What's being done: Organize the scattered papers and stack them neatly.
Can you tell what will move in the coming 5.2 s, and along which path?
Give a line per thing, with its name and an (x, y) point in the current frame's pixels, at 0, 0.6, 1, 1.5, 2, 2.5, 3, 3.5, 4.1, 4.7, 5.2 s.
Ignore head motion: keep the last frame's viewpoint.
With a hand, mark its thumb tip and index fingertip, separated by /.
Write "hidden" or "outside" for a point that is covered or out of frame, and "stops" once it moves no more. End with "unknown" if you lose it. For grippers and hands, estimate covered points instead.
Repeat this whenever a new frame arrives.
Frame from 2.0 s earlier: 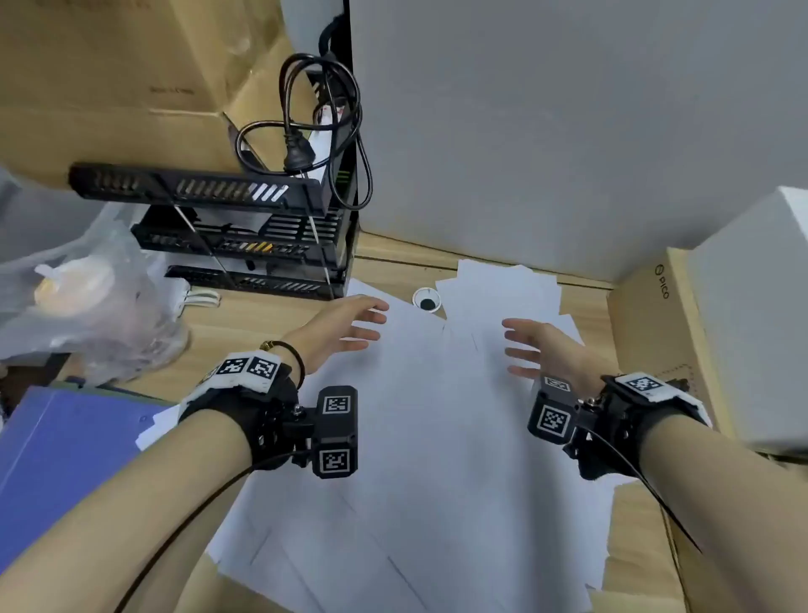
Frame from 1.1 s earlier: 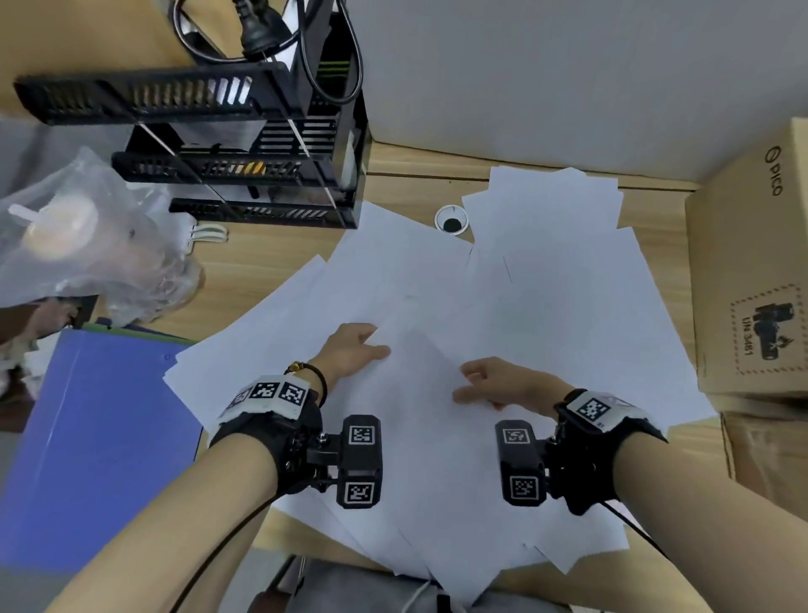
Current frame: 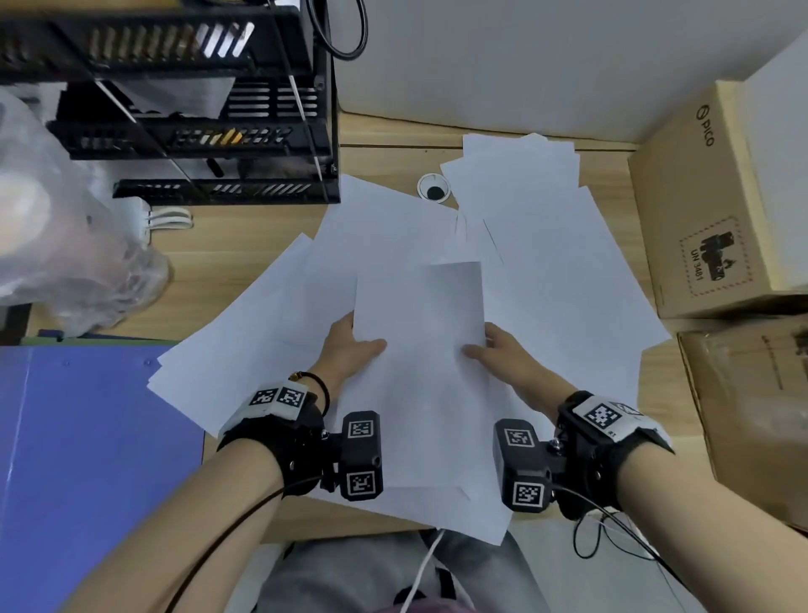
stack of white paper sheets: (420, 373) (361, 368) (362, 370) (389, 367) (358, 352) (390, 362) (373, 339) (356, 397) (345, 235) (440, 375) (456, 386)
left hand: (386, 342)/(379, 318) (315, 325)/(305, 306) (312, 321)/(306, 307) (343, 327)/(345, 318) (315, 304)/(315, 296) (286, 321)/(290, 308) (295, 326)/(308, 326) (321, 366)/(324, 344) (296, 242)/(286, 204) (260, 349)/(249, 320) (322, 338)/(292, 307)
right hand: (464, 346)/(463, 330) (446, 348)/(463, 347) (462, 363)/(452, 368) (465, 360)/(453, 349) (441, 400)/(442, 398) (520, 345)/(513, 344) (457, 301)/(446, 290) (417, 381)/(414, 369) (429, 253)/(419, 231) (499, 368)/(489, 369) (508, 395)/(500, 389)

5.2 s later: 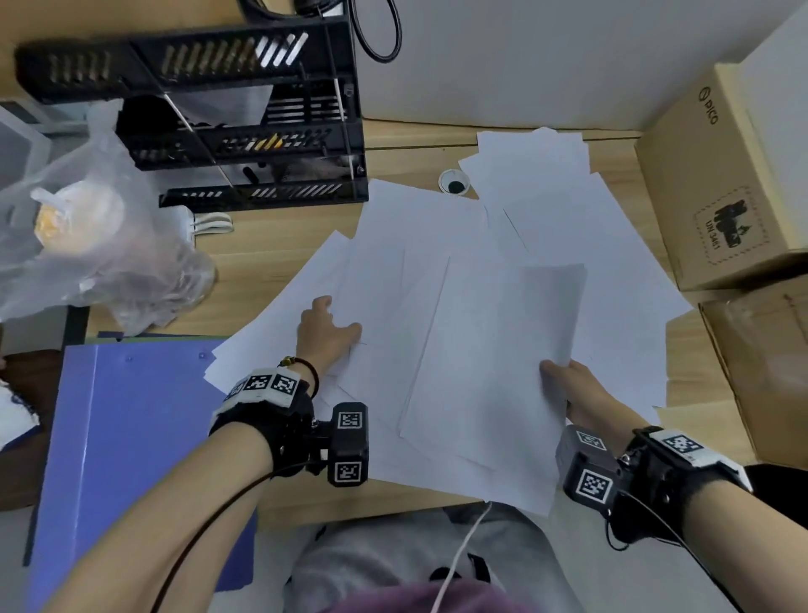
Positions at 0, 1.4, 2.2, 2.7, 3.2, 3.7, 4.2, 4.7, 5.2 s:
stack of white paper sheets: (495, 360) (474, 381) (451, 392) (479, 367) (469, 381) (480, 362) (436, 350) (439, 364) (407, 382)
left hand: (362, 325)/(329, 299) (329, 323)/(325, 298) (370, 351)/(363, 333) (363, 333)/(354, 296) (351, 294)/(352, 302) (285, 232)/(291, 225) (368, 297)/(377, 294) (397, 336)/(393, 320) (288, 358)/(284, 343)
right hand: (543, 369)/(534, 365) (549, 390)/(542, 390) (512, 376)/(508, 372) (539, 353)/(533, 351) (535, 358)/(527, 356) (537, 343)/(529, 334) (512, 331)/(503, 327) (503, 303)/(478, 325) (503, 331)/(506, 341)

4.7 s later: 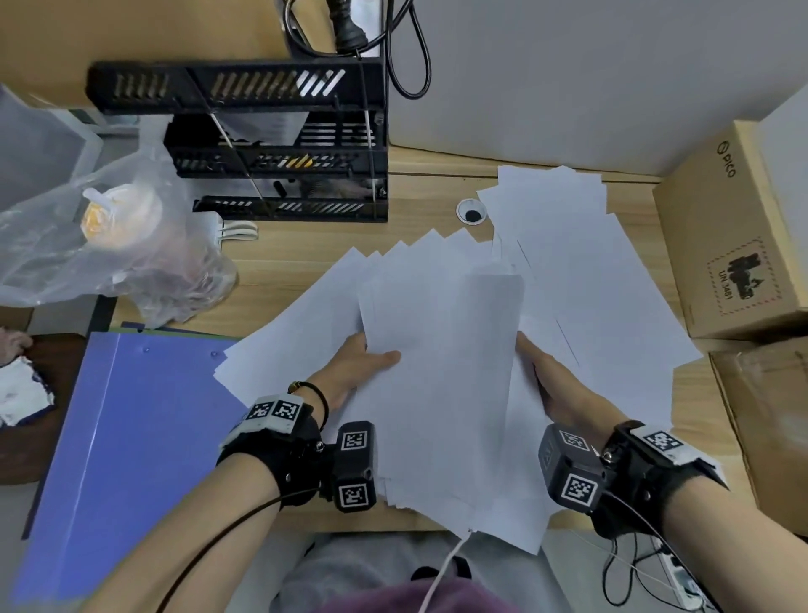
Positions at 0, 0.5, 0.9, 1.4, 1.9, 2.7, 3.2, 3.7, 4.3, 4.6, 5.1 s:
stack of white paper sheets: (439, 386) (406, 400) (411, 402) (426, 333) (396, 333) (428, 265) (440, 292) (440, 289) (448, 285) (455, 261) (460, 312)
left hand: (402, 353)/(399, 337) (295, 364)/(293, 349) (332, 385)/(332, 368) (334, 338)/(339, 334) (353, 345)/(327, 327) (364, 278)/(354, 240) (394, 296)/(380, 266) (390, 314)/(381, 276) (381, 321)/(384, 285) (372, 301)/(393, 261) (382, 321)/(397, 296)
right hand: (508, 332)/(481, 351) (506, 360)/(508, 370) (489, 375)/(489, 382) (523, 364)/(514, 380) (481, 400)/(462, 390) (475, 297)/(472, 256) (495, 311)/(482, 276) (494, 303)/(484, 277) (514, 301)/(498, 284) (527, 258)/(509, 242) (513, 307)/(502, 287)

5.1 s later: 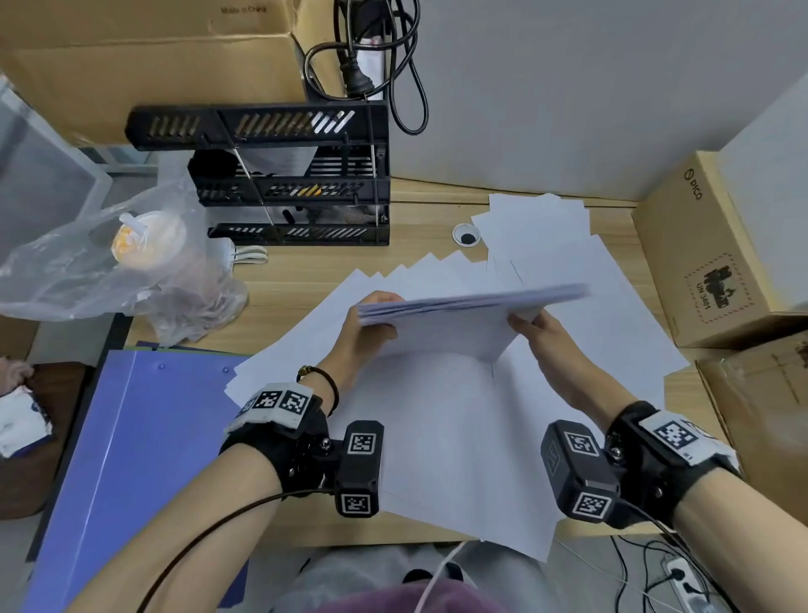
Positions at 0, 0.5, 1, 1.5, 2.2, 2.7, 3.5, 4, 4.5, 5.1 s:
stack of white paper sheets: (461, 322) (450, 296) (460, 369) (474, 391) (499, 395) (474, 347) (469, 249) (448, 329) (415, 339) (406, 325)
fanned white paper sheets: (335, 341) (335, 341) (340, 350) (382, 347) (517, 287) hidden hidden hidden hidden hidden
left hand: (389, 332)/(402, 308) (375, 305)/(381, 289) (312, 364)/(297, 337) (354, 367)/(351, 354) (343, 262)/(344, 266) (393, 375)/(386, 357) (400, 318)/(383, 295) (392, 332)/(382, 312) (361, 338)/(340, 302) (341, 315)/(338, 295)
right hand: (509, 316)/(498, 299) (501, 319)/(488, 324) (510, 365)/(500, 369) (525, 387)/(513, 386) (556, 402)/(535, 397) (562, 357)/(548, 351) (526, 301)/(508, 277) (511, 330)/(491, 319) (490, 348)/(468, 318) (481, 314)/(461, 303)

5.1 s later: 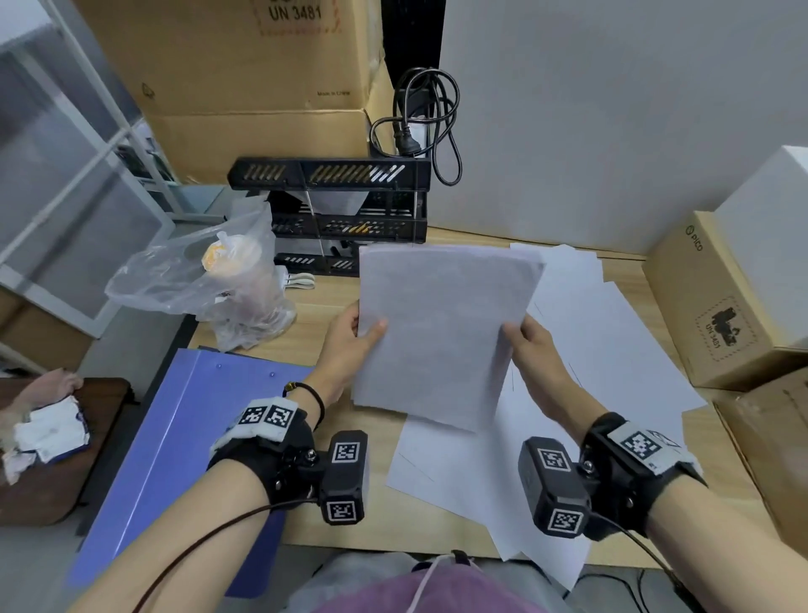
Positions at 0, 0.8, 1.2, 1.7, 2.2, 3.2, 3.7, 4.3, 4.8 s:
stack of white paper sheets: (439, 331) (428, 294) (415, 328) (411, 344) (402, 340) (467, 374) (494, 346) (485, 349) (484, 351)
loose white paper sheets: (616, 356) (616, 356) (616, 356) (616, 356) (616, 356) (616, 356) (598, 400) (608, 396) (608, 396)
left hand: (385, 318)/(384, 302) (362, 310)/(370, 282) (352, 320)/(367, 310) (350, 354)/(350, 323) (363, 349)/(366, 339) (435, 377)/(427, 373) (468, 351)/(458, 349) stops
right hand: (505, 325)/(487, 316) (483, 300)/(481, 275) (467, 316)/(458, 311) (455, 346)/(447, 328) (462, 343)/(445, 329) (540, 442)/(531, 436) (616, 334)/(619, 328) (543, 296)/(543, 255) (559, 282)/(565, 262)

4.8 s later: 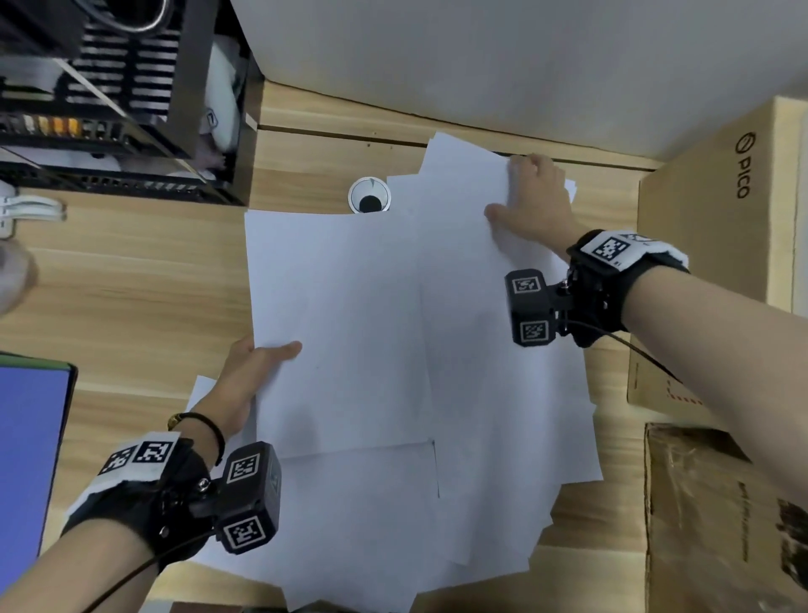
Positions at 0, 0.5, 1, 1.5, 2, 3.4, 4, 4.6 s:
stack of white paper sheets: (341, 331) (342, 331) (342, 331) (345, 330) (348, 379) (265, 496) (265, 489) (287, 498)
small bunch of white sheets: (486, 215) (484, 216) (485, 219) (489, 228) (547, 259) hidden hidden hidden
left hand: (301, 345)/(298, 334) (302, 344)/(299, 333) (302, 345)/(298, 334) (301, 344)/(296, 333) (283, 384)/(291, 363) (206, 474)/(207, 443) (214, 469)/(217, 448) (221, 468)/(229, 439)
right hand: (486, 214)/(510, 171) (481, 221)/(511, 166) (480, 226)/(516, 168) (512, 212)/(508, 211) (652, 168)/(745, 222) (352, 386)/(378, 361) (326, 470)/(355, 474) (382, 539)/(384, 538)

